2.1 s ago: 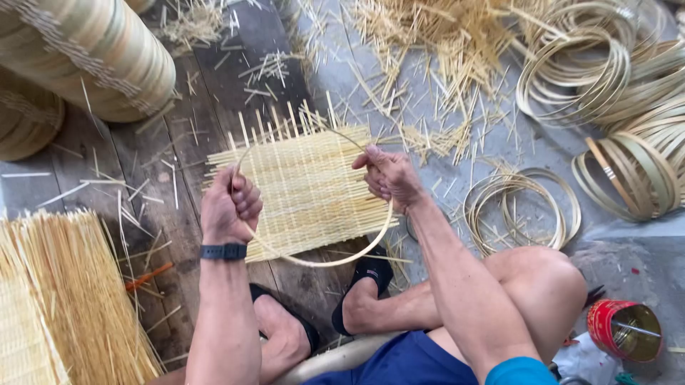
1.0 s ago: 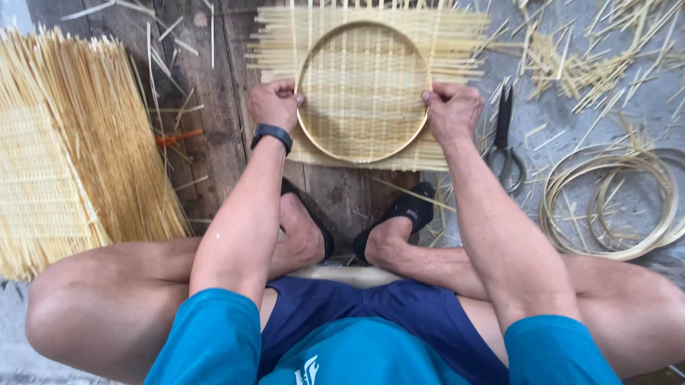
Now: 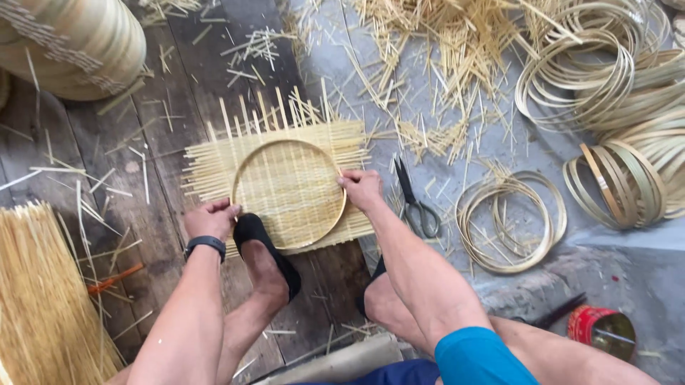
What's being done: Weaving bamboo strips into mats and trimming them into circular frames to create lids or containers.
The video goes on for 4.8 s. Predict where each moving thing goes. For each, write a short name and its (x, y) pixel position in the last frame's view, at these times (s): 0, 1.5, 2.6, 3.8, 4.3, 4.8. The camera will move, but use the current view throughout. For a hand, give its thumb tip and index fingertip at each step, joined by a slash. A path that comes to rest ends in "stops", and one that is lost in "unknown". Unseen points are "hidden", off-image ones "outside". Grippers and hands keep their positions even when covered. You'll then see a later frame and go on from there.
bamboo hoop: (289, 195) (293, 196) (289, 208) (284, 163) (277, 200) (283, 197)
woven bamboo mat: (284, 184) (293, 183) (285, 197) (290, 149) (282, 188) (283, 186)
round wooden mold: hidden hidden hidden (284, 161) (280, 199) (283, 194)
large metal scissors: (413, 203) (413, 203) (413, 203) (413, 203) (403, 212) (375, 208)
left hand: (237, 206)/(231, 201) (279, 140)/(277, 144) (278, 142)/(269, 158) (293, 226)/(291, 212) (293, 234)/(290, 179) (316, 207)/(272, 170)
right hand: (339, 179)/(343, 174) (289, 140)/(287, 138) (310, 144)/(315, 162) (414, 180)/(418, 179) (406, 244)/(419, 228) (375, 235)/(391, 220)

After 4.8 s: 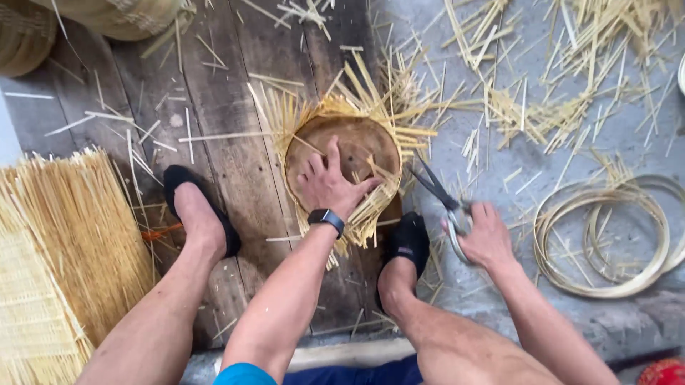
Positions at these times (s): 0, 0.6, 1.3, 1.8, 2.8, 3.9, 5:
bamboo hoop: (342, 169) (344, 175) (352, 180) (352, 181) (348, 183) (352, 187) (342, 193)
woven bamboo mat: (342, 163) (342, 172) (349, 175) (346, 174) (340, 178) (347, 179) (342, 188)
round wooden mold: (344, 166) (345, 173) (353, 178) (354, 181) (348, 181) (353, 185) (344, 192)
large metal scissors: (449, 205) (415, 159) (442, 159) (434, 151) (408, 152) (426, 158) (404, 145)
left hand: (379, 184)/(333, 135) (364, 192)/(329, 140) (355, 214)/(355, 151) (381, 210)/(365, 167) (376, 198)/(320, 152) (360, 210)/(335, 150) (375, 206)/(339, 161)
right hand: (443, 224)/(467, 206) (413, 170)/(443, 164) (440, 166)/(459, 156) (432, 165)/(458, 151) (413, 163)/(443, 145) (446, 169)/(454, 162) (426, 152)/(427, 147)

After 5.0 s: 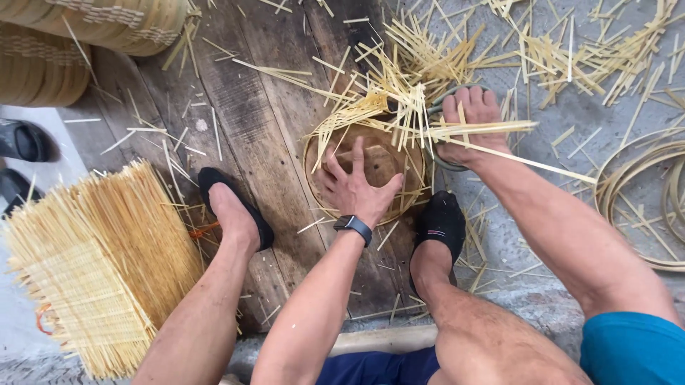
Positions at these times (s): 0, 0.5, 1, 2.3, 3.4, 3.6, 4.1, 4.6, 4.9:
bamboo hoop: (365, 169) (364, 170) (360, 168) (351, 167) (358, 169) (372, 171) (373, 168) (371, 173) (377, 170)
round wooden mold: (367, 168) (367, 170) (363, 167) (353, 165) (363, 168) (378, 169) (377, 167) (372, 171) (379, 167)
large metal scissors: (428, 113) (427, 127) (436, 140) (450, 142) (517, 92) (522, 100) stops
left hand: (400, 180)/(359, 136) (394, 199)/(376, 152) (391, 205)/(379, 155) (389, 194)/(372, 136) (380, 160)/(340, 139) (354, 117)/(339, 99) (393, 101)/(380, 103) (316, 171)/(316, 170) (322, 161)/(318, 162)
right hand: (454, 117)/(456, 111) (449, 128)/(455, 119) (443, 150)/(465, 128) (447, 144)/(464, 130) (513, 134)/(557, 104) (463, 147)/(474, 132) (425, 144)/(433, 143) (427, 169)/(434, 164) (431, 169)/(438, 165)

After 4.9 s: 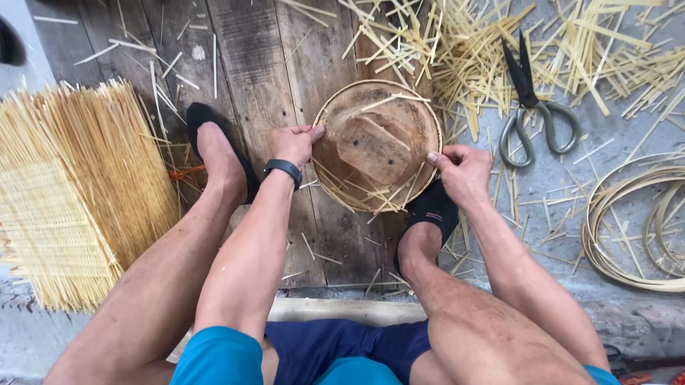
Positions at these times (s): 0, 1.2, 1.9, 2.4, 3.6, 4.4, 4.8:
bamboo hoop: (377, 147) (427, 104) (329, 81) (301, 61) hidden hidden hidden
woven bamboo mat: hidden (429, 102) (329, 83) (301, 63) hidden hidden hidden
round wooden mold: (378, 144) (437, 128) (495, 139) (386, 126) (377, 114) stops
woven bamboo mat: (45, 225) (45, 225) (45, 225) (45, 225) (45, 225) (45, 225) (37, 243)
left hand: (320, 127)/(315, 129) (398, 201)/(383, 128) (261, 76)/(281, 73) (249, 124)/(262, 114) outside (62, 54)/outside (116, 235)/(56, 234)
right hand: (432, 153)/(439, 151) (422, 132)/(422, 113) (519, 153)/(477, 134) (469, 152)/(423, 143) (431, 183)/(434, 175) (436, 186)/(439, 178) (434, 187)/(436, 182)

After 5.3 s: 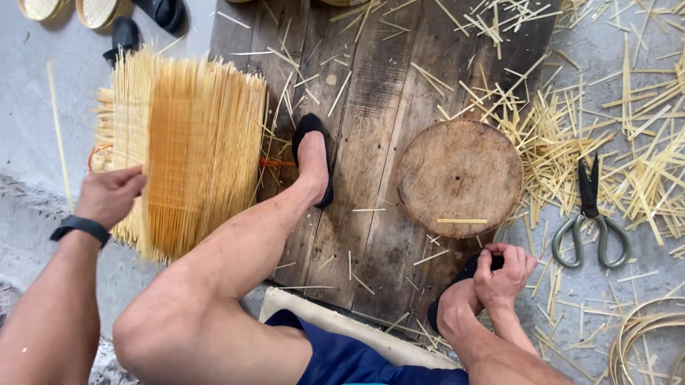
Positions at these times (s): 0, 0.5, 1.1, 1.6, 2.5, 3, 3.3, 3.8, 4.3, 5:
woven bamboo mat: (131, 150) (126, 146) (172, 122) (448, 147) (473, 179) (476, 175) (485, 181) (465, 172) (485, 195) (485, 195)
bamboo hoop: hidden hidden hidden hidden hidden hidden hidden outside outside (555, 362)
left hand: (140, 178)/(141, 171) (129, 182)/(114, 172) (162, 178)/(153, 154) (337, 223)/(394, 196) (429, 208)/(411, 165) (435, 213)/(474, 198) (440, 225)/(475, 200) (435, 237)/(468, 200) (533, 225)/(570, 192) (539, 177)/(510, 247)
right hand: (486, 255)/(489, 252) (488, 251)/(490, 253) (488, 253)/(490, 254) (570, 251)/(548, 230) (491, 229)/(530, 209) (495, 229)/(531, 209) (534, 236)/(568, 224) (616, 378)/(622, 380) outside (527, 249)/(529, 248)

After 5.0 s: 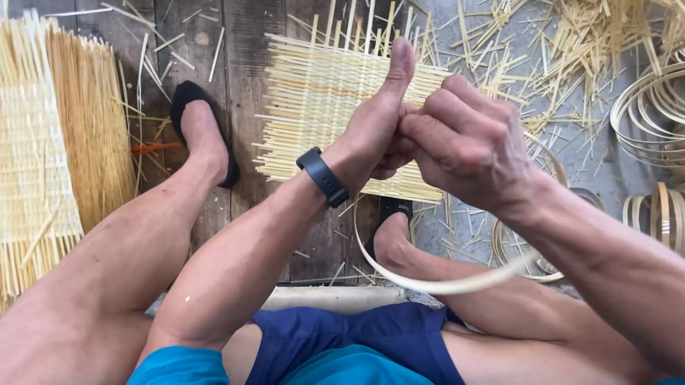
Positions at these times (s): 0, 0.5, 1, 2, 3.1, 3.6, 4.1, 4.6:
woven bamboo mat: (348, 118) (348, 118) (348, 118) (348, 118) (348, 118) (348, 118) (348, 118) (371, 85)
bamboo hoop: (455, 214) (424, 68) (393, 122) (354, 106) (355, 113) (356, 120) (356, 125) (370, 101)
left hand: (396, 47)/(394, 134) (289, 45)/(313, 61) (312, 45)/(305, 78) (296, 104)/(293, 104) (299, 113)/(294, 111) (300, 116)/(295, 114) (306, 110)/(299, 104) unknown
right hand: (408, 130)/(408, 126) (546, 62)/(505, 76) (487, 75)/(491, 113) (410, 110)/(415, 105) (407, 120)/(411, 114) (409, 122)/(412, 118) (402, 125)/(411, 118) (327, 162)/(327, 129)

